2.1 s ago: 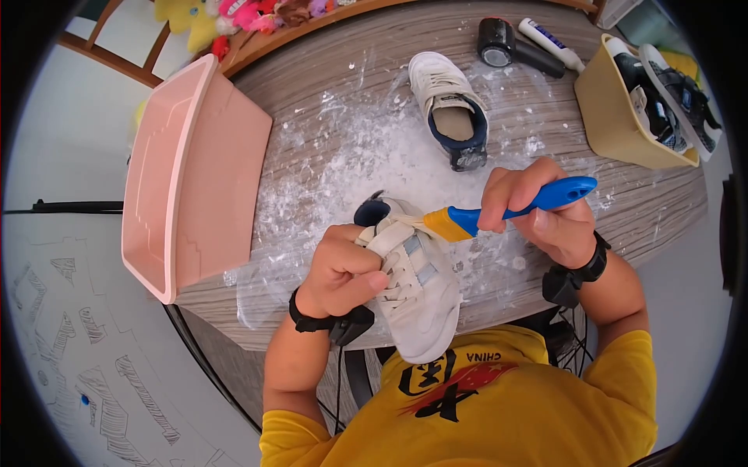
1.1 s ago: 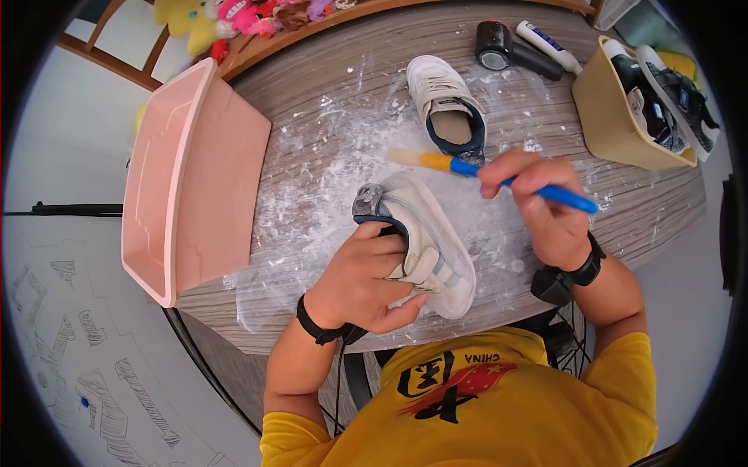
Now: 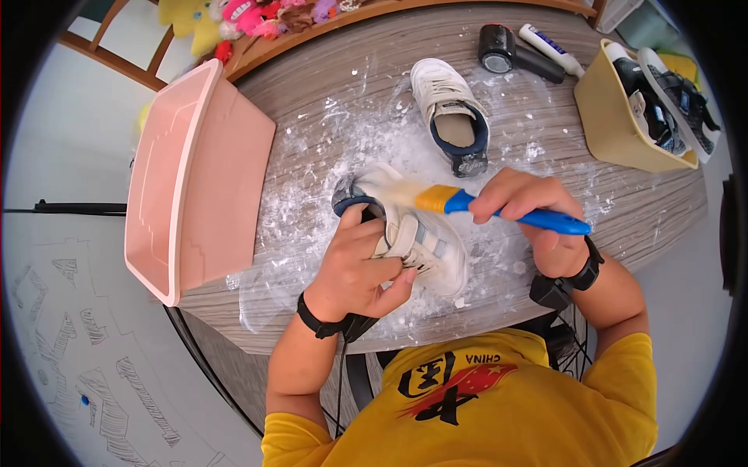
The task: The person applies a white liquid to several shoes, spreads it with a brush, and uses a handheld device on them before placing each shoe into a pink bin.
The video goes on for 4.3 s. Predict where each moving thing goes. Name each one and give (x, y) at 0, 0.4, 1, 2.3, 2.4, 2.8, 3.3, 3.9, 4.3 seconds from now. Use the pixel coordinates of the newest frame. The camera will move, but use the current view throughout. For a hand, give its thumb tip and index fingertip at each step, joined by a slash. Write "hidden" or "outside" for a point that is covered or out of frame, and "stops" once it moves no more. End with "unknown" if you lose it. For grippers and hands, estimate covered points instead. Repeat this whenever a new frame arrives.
white sneaker with navy lining: (415, 239) (413, 239) (408, 228) (368, 184) (369, 186) (391, 187) (400, 161) (345, 146) (347, 147)
blue and yellow paintbrush: (473, 203) (483, 225) (472, 205) (484, 188) (470, 189) (457, 189) (455, 192) (458, 211) (476, 179)
left hand: (406, 269)/(386, 276) (410, 266)/(390, 274) (406, 266)/(388, 274) (397, 261)/(395, 246) (396, 267)/(397, 253) (380, 277)/(398, 241) (370, 246)/(348, 160) (304, 220)/(311, 151) (309, 221)/(312, 152)
right hand: (548, 248)/(508, 211) (559, 236)/(508, 208) (529, 191)/(496, 175) (550, 243)/(532, 204) (527, 257)/(518, 215) (505, 267)/(497, 192) (502, 268)/(494, 199) (489, 255)/(477, 209) (537, 264)/(512, 212)

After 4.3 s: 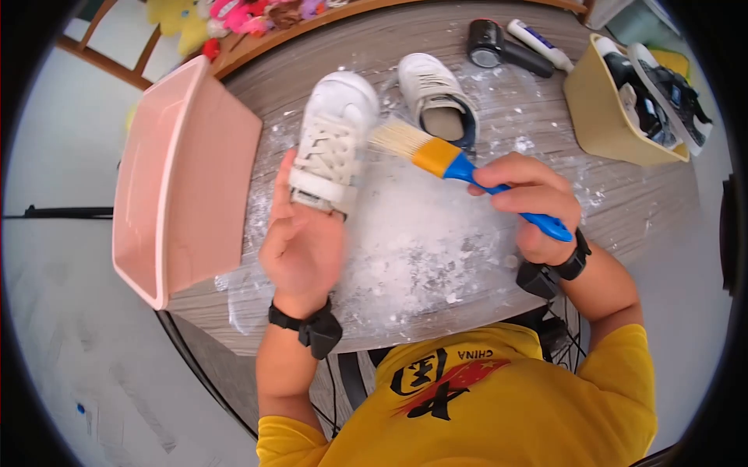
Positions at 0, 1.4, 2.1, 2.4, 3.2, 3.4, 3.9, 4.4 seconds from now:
white sneaker with navy lining: (334, 142) (320, 241) (407, 302) (412, 307) (401, 309) (388, 313) stops
blue and yellow paintbrush: (467, 172) (446, 215) (468, 206) (479, 207) (450, 182) (446, 181) (449, 197) (462, 188)
left hand: (296, 218)/(299, 148) (290, 232)/(293, 209) (360, 312)/(370, 318) (369, 318)/(379, 326) (355, 318)/(366, 327) (337, 323)/(345, 332) (336, 318)/(343, 327) (332, 318)/(348, 327)
right hand: (531, 257)/(505, 205) (460, 241)/(457, 232) (477, 218)/(469, 200) (499, 216)/(485, 196) (479, 180)/(455, 167) (471, 180)/(448, 170) (471, 183)/(445, 179) (499, 164)/(466, 158)

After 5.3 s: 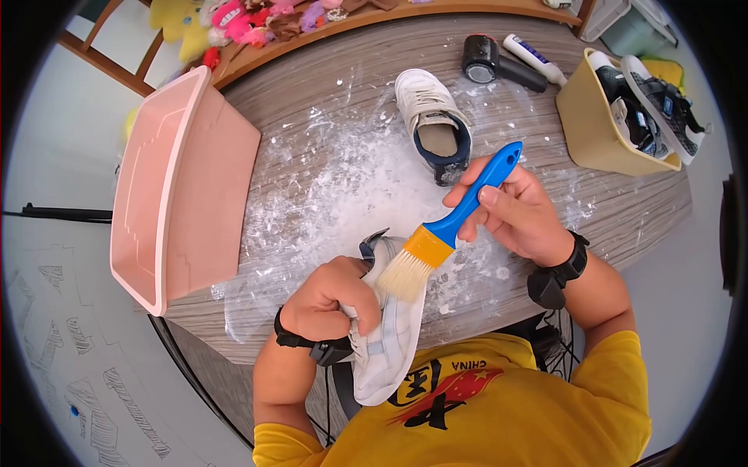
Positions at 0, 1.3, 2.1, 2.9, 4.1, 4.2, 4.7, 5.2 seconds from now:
white sneaker with navy lining: (390, 321) (380, 319) (377, 325) (395, 307) (376, 169) (366, 166) (293, 257) (340, 307)
blue and yellow paintbrush: (451, 222) (467, 189) (444, 214) (459, 212) (430, 229) (429, 230) (425, 247) (448, 218)
left hand: (346, 325)/(358, 331) (328, 324)/(342, 333) (324, 329)/(337, 338) (348, 309)/(369, 311) (303, 273)/(304, 160) (289, 262)/(301, 161) (260, 233)/(290, 208) (261, 272)/(293, 289)
right hand: (486, 190)/(463, 175) (506, 194)/(492, 167) (463, 211)/(449, 196) (492, 216)/(474, 198) (463, 272)/(463, 252) (460, 270)/(460, 253) (453, 268)/(449, 265) (465, 226)/(456, 207)

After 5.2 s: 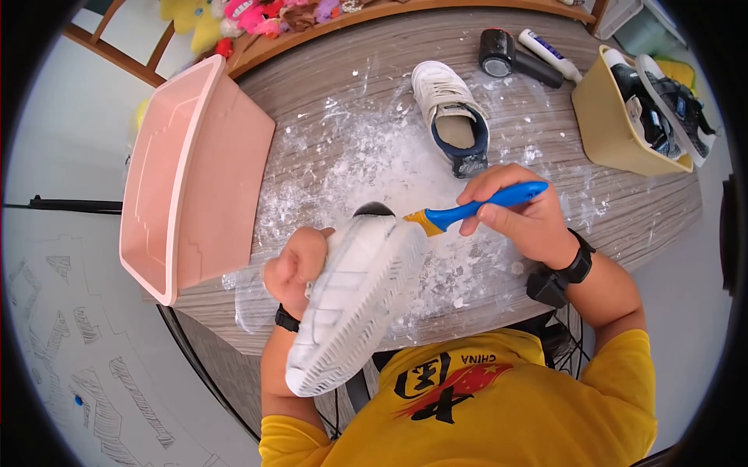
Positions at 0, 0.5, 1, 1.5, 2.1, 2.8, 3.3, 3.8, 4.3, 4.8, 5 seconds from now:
white sneaker with navy lining: (356, 298) (394, 291) (419, 246) (401, 178) (402, 164) (359, 147) (353, 154) (352, 246) (416, 289) (417, 296) (419, 297)
blue and yellow paintbrush: (467, 210) (468, 191) (466, 204) (468, 209) (453, 208) (450, 218) (440, 235) (454, 206) (481, 179) (489, 181) (490, 182)
left hand: (276, 261)/(308, 279) (356, 285)/(352, 294) (368, 246)/(373, 231) (355, 229)/(358, 171) (361, 237)/(342, 194) (330, 215)/(317, 172) (313, 206)/(311, 166) (325, 226)/(321, 214) (369, 299)/(387, 275) (365, 300)/(396, 291) (371, 300)/(399, 287)
right hand: (485, 218)/(475, 199) (515, 191)/(498, 175) (506, 226)/(497, 199) (498, 234)/(497, 218) (484, 235)/(475, 219) (482, 245)/(475, 235) (478, 256)/(462, 251) (465, 225)/(455, 209) (504, 178)/(487, 170) (545, 168)/(506, 164) (552, 152)/(510, 160)

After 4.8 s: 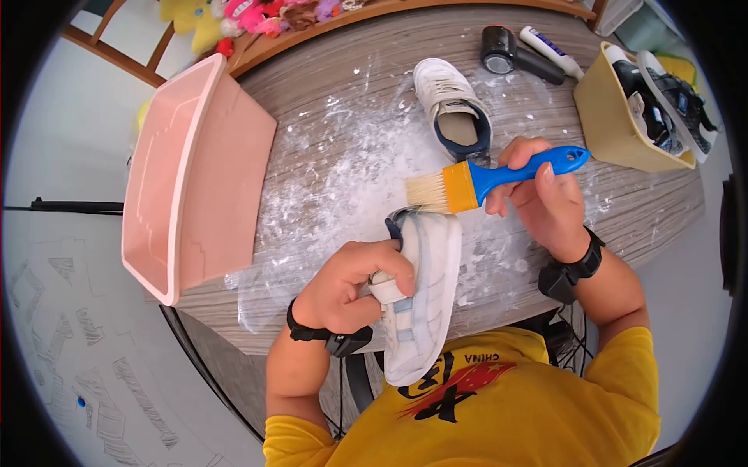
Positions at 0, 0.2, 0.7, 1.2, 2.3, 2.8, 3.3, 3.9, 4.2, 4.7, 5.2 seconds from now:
white sneaker with navy lining: (422, 294) (423, 296) (420, 300) (389, 275) (359, 180) (370, 180) (365, 144) (349, 140) (316, 163) (319, 201) (373, 292)
blue and yellow paintbrush: (493, 177) (504, 179) (484, 190) (476, 198) (474, 168) (476, 180) (497, 139) (440, 196) (439, 225) (472, 207) (477, 187)
left hand: (369, 299)/(401, 289) (375, 298)/(403, 286) (371, 300)/(403, 295) (359, 274)/(348, 259) (387, 257)/(358, 199) (383, 255)/(348, 198) (307, 227)/(323, 167) (295, 197)/(331, 160) (288, 188)/(303, 153) (291, 208)/(324, 169) (310, 240)/(339, 244)
right hand: (549, 164)/(510, 161) (556, 148)/(514, 156) (519, 165)/(495, 169) (484, 198)/(469, 189) (532, 198)/(505, 162) (517, 197)/(500, 175) (525, 171)/(512, 143) (473, 234)/(462, 221) (475, 249)/(463, 243) (488, 227)/(474, 216) (508, 175)/(475, 175)

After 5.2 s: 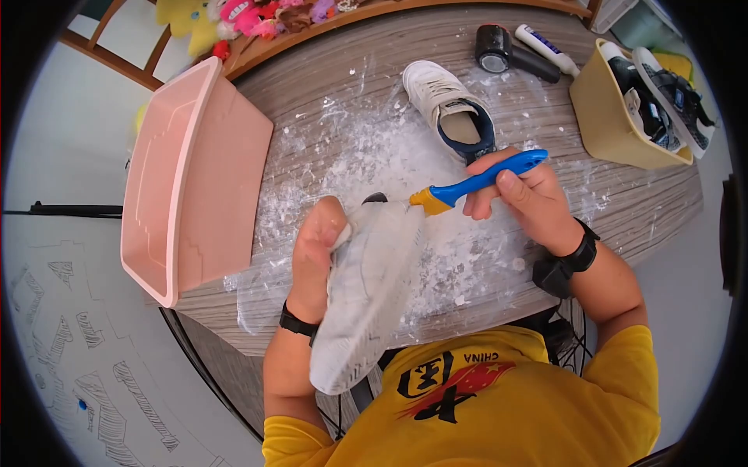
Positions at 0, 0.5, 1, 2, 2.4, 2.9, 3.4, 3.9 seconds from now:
white sneaker with navy lining: (368, 292) (380, 279) (363, 260) (366, 262) (376, 267) (379, 272) (380, 279) (386, 278)
blue and yellow paintbrush: (470, 186) (492, 187) (494, 200) (496, 200) (483, 186) stops
white bottle with blue label: (547, 49) (547, 49) (547, 49) (547, 49) (547, 49) (547, 49) (538, 35) outside
left hand: (305, 241)/(335, 245) (359, 235)/(340, 239) (318, 200)/(317, 213) (331, 206)/(324, 213) (337, 207)/(328, 215) (349, 219)/(333, 226) (354, 229)/(332, 233) (363, 232)/(343, 233)
right hand: (502, 174)/(470, 174) (561, 159)/(512, 162) (489, 161)/(478, 182) (496, 151)/(484, 124) (490, 154)/(494, 117) (510, 28)/(523, 26) (515, 33)/(544, 41) (533, 17)/outside

